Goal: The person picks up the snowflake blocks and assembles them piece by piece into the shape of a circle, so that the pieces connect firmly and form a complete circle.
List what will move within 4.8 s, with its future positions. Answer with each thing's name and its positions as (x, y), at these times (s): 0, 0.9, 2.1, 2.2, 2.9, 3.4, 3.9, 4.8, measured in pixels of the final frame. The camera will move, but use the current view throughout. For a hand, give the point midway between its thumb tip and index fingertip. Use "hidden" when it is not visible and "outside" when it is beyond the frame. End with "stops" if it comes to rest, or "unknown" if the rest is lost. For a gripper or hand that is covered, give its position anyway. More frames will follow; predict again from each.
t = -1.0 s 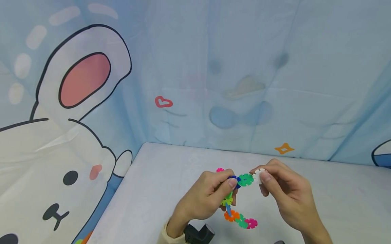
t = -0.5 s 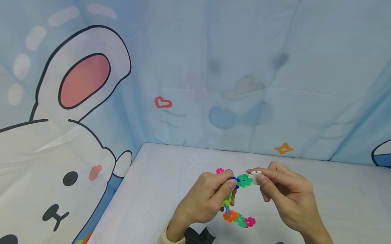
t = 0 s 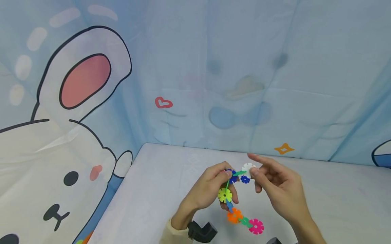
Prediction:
multicolored snowflake block chain: (225, 195) (222, 191) (218, 178) (216, 177) (208, 179) (208, 179) (207, 181) (213, 188)
white snowflake block: (249, 169) (227, 157) (215, 145) (214, 145) (225, 154) (224, 153) (223, 156) (232, 163)
dark blue snowflake block: (245, 179) hidden (262, 167) (261, 169) (243, 187) (245, 184) (242, 186) (243, 168)
left hand: (244, 175) (233, 161) (223, 149) (223, 149) (226, 153) (227, 155) (227, 155) (237, 162)
right hand: (259, 164) (247, 184) (260, 166) (259, 169) (244, 189) (246, 186) (244, 189) (249, 167)

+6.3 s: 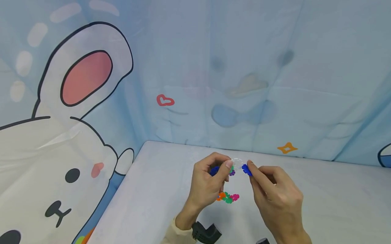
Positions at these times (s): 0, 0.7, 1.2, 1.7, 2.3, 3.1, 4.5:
multicolored snowflake block chain: (222, 196) (222, 200) (216, 191) (206, 184) (211, 188) (201, 183) (224, 201)
white snowflake block: (236, 164) (240, 169) (235, 167) (222, 155) (226, 160) (213, 153) (230, 166)
dark blue snowflake block: (247, 169) (249, 175) (242, 173) (231, 159) (235, 163) (221, 157) (241, 170)
brown snowflake block: (217, 181) (217, 181) (217, 181) (217, 181) (226, 179) (238, 175) (255, 171)
left hand: (241, 163) (245, 167) (240, 165) (229, 156) (232, 160) (224, 156) (241, 168)
right hand: (260, 166) (262, 167) (251, 168) (234, 180) (237, 193) (247, 174) (265, 170)

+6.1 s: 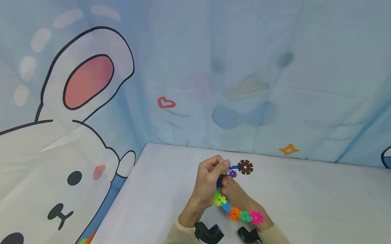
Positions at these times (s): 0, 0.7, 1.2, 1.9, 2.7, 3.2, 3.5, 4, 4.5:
multicolored snowflake block chain: (220, 199) (214, 200) (215, 200) (220, 200) (220, 201) (215, 201) (212, 194) (211, 194) (214, 197)
white snowflake block: (227, 170) (217, 169) (214, 168) (214, 169) (213, 170) (212, 170) (204, 163) hidden hidden
dark blue snowflake block: (236, 167) (222, 162) (219, 162) (226, 163) hidden hidden (219, 163) (218, 161) (221, 162)
brown snowflake block: (245, 167) (232, 158) (228, 157) (232, 160) (236, 165) (235, 168) (225, 159) (223, 156) (226, 157)
orange snowflake block: hidden (231, 192) (250, 160) (241, 164) (244, 169) (240, 172) (234, 163) (232, 160) (237, 159)
left hand: (236, 167) (231, 158) (231, 154) (236, 159) (240, 164) (239, 166) (230, 159) (228, 156) (232, 157)

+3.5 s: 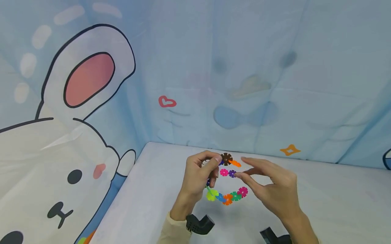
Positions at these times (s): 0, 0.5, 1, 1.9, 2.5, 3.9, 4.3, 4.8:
multicolored snowflake block chain: (213, 195) (212, 194) (215, 197) (213, 195) (213, 194) (225, 203) (220, 202) (224, 204)
brown snowflake block: (226, 159) (224, 156) (227, 157) (221, 156) (222, 157) (226, 165) (227, 170) (229, 172)
orange snowflake block: (235, 163) (233, 160) (238, 159) (230, 157) (232, 158) (238, 166) (238, 173) (238, 176)
pink snowflake block: (224, 172) (224, 172) (226, 174) (223, 172) (223, 180) (252, 166) (251, 174) (249, 179)
left hand: (231, 159) (229, 156) (233, 157) (226, 156) (227, 156) (233, 164) (234, 168) (236, 171)
right hand: (250, 164) (232, 177) (236, 179) (231, 181) (230, 180) (266, 164) (264, 172) (260, 178)

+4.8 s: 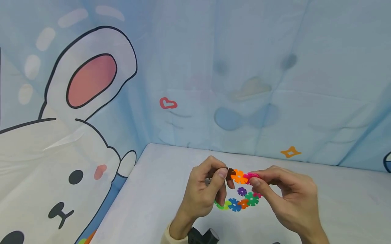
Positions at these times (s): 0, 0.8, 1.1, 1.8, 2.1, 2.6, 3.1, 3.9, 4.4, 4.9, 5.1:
multicolored snowflake block chain: (225, 205) (224, 202) (226, 199) (233, 193) (236, 192) (233, 193) (231, 192) (244, 198) (239, 186) (242, 192) (244, 194)
white snowflake block: hidden hidden (206, 174) hidden hidden hidden hidden hidden (208, 182) (212, 183) (212, 184)
dark blue snowflake block: hidden (207, 165) (206, 165) hidden hidden hidden hidden hidden (205, 176) hidden hidden
brown snowflake block: (230, 174) (211, 156) (210, 158) hidden hidden hidden hidden hidden hidden hidden hidden
orange snowflake block: (239, 177) (220, 155) (216, 154) (222, 160) (227, 164) (230, 168) (233, 170) (229, 169) (211, 157) (219, 163) (221, 166)
pink snowflake block: (251, 178) (228, 154) (225, 152) (227, 156) (232, 158) (236, 162) (238, 165) (235, 164) (215, 151) (224, 158) (227, 162)
purple snowflake block: (242, 192) (242, 192) (247, 180) (258, 154) (245, 161) (246, 164) (247, 168) (248, 165) (227, 151) (237, 160) (240, 164)
left hand: (236, 172) (222, 149) (222, 152) (233, 155) (237, 158) (240, 161) (242, 164) (241, 161) (223, 152) (229, 156) (231, 160)
right hand: (261, 179) (256, 186) (251, 190) (267, 157) (258, 159) (258, 166) (258, 172) (260, 165) (268, 154) (260, 165) (262, 169)

